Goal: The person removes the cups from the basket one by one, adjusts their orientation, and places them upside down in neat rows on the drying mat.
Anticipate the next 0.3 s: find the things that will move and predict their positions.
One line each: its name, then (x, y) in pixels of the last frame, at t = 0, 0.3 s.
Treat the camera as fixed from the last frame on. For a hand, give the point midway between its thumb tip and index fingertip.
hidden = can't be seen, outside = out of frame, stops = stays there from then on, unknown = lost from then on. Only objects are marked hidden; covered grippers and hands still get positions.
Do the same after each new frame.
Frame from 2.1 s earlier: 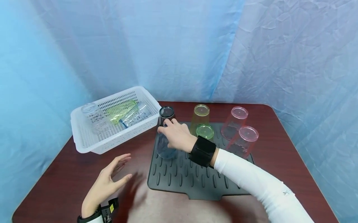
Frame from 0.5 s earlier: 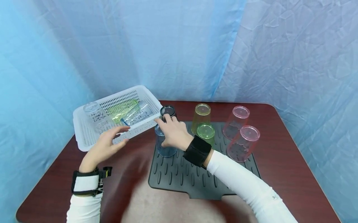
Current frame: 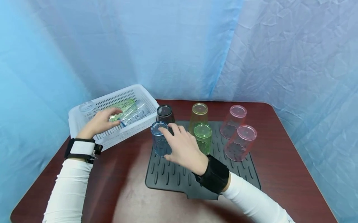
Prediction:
right hand: (163, 142) (171, 148)

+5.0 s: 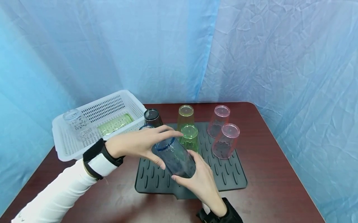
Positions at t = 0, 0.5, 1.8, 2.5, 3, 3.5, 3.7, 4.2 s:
large blue plastic cup: (175, 157) (176, 162) (218, 160) (233, 164) stops
left hand: (176, 151) (177, 158) (180, 154) (174, 156) (171, 153) (141, 116) (129, 111) (118, 107)
right hand: (181, 162) (179, 164) (218, 158) (236, 161) (236, 160) (245, 150) (224, 150) (179, 156)

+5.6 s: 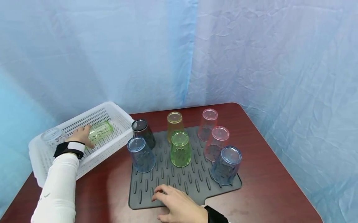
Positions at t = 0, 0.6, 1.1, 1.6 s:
green plastic tumbler: (98, 133) (99, 133) (100, 123) (111, 117)
left hand: (94, 137) (93, 134) (95, 125) (104, 119)
right hand: (155, 209) (157, 204) (162, 194) (165, 190)

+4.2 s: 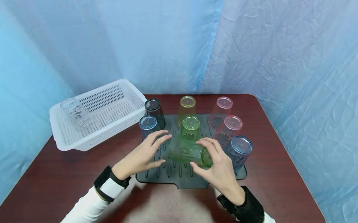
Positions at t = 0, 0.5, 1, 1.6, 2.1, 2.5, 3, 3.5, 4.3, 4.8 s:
green plastic tumbler: (191, 152) (194, 162) (192, 161) stops
left hand: (169, 149) (161, 152) (159, 153) (157, 154) (147, 149) (120, 135) (92, 117) (76, 105) (82, 104) (82, 104)
right hand: (195, 152) (195, 155) (189, 152) (186, 150) (188, 152) (186, 157) (168, 164) (152, 185) (163, 190) (166, 190)

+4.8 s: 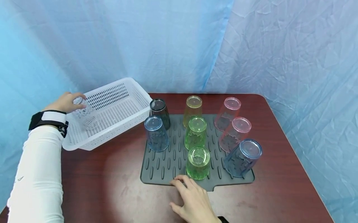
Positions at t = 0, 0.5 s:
left hand: (86, 102) (92, 96)

